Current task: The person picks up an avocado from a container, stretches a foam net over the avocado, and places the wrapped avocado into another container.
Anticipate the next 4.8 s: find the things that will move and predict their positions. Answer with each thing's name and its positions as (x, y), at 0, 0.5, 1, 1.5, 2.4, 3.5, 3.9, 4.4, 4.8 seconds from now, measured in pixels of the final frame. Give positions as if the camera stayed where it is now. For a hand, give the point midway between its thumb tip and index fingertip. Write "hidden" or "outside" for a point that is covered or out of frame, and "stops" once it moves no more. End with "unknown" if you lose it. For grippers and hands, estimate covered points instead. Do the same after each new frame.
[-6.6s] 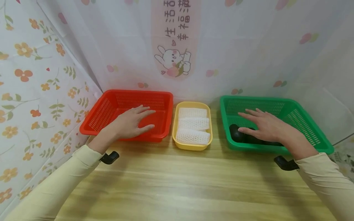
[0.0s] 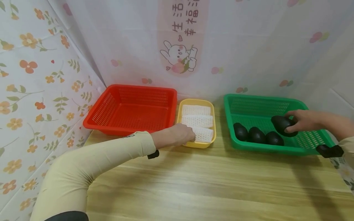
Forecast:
dark avocado: (284, 126) (280, 125) (275, 124) (270, 123) (256, 121) (241, 125) (237, 128) (228, 137) (221, 146)
right hand: (288, 125) (285, 124) (279, 123) (273, 121) (259, 121) (243, 126) (239, 129) (231, 138) (224, 148)

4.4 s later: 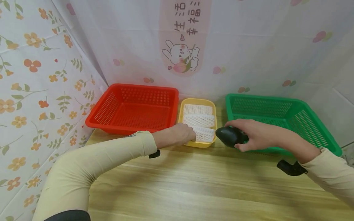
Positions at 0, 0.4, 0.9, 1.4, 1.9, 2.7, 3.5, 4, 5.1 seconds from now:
dark avocado: (230, 136) (223, 146) (215, 153) (208, 160) (205, 163) (204, 164) (205, 160) stops
left hand: (192, 142) (192, 143) (192, 143) (192, 143) (192, 143) (192, 143) (192, 143) (192, 143) (201, 136)
right hand: (232, 138) (226, 147) (218, 154) (212, 160) (209, 164) (207, 165) (211, 162) (214, 159) (209, 162)

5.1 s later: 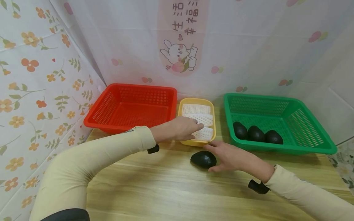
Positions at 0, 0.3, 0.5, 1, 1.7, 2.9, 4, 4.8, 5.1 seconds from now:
white foam net sleeve: (201, 134) (201, 134) (201, 134) (201, 134) (202, 126) (191, 130) (193, 129) (202, 125) (203, 117)
left hand: (199, 135) (202, 132) (201, 134) (201, 132) (201, 123) (183, 133) (185, 133) (197, 122) (191, 113)
right hand: (207, 160) (207, 161) (208, 160) (207, 160) (207, 160) (207, 160) (207, 137) (204, 129) (210, 122)

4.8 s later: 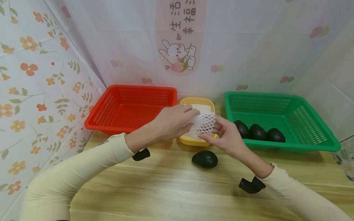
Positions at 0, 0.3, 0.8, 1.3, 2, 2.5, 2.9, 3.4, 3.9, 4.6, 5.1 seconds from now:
white foam net sleeve: (201, 125) (202, 117) (203, 118) (204, 122) (202, 126) (204, 131) (199, 129) (192, 119) (189, 120) stops
left hand: (197, 121) (190, 113) (189, 121) (194, 129) (200, 136) (205, 134) (203, 131) (193, 122) (188, 121) stops
right hand: (204, 128) (210, 122) (210, 122) (208, 125) (207, 128) (199, 139) (195, 147) (212, 135) (207, 159) stops

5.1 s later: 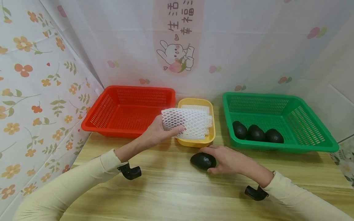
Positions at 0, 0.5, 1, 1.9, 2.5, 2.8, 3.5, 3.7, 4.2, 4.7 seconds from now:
dark avocado: (204, 161) (204, 158) (207, 150) (216, 127) (215, 127) (213, 130) (202, 130) (201, 130) (197, 128) (194, 128)
white foam net sleeve: (185, 123) (186, 124) (184, 124) (183, 123) (183, 125) (187, 126) stops
left hand: (185, 122) (185, 123) (184, 123) (183, 122) (185, 124) (187, 128) (191, 132) (191, 132) (192, 130) (192, 129)
right hand: (205, 162) (207, 159) (211, 151) (221, 129) (220, 129) (218, 131) (211, 131) (209, 131) (207, 131) (206, 131)

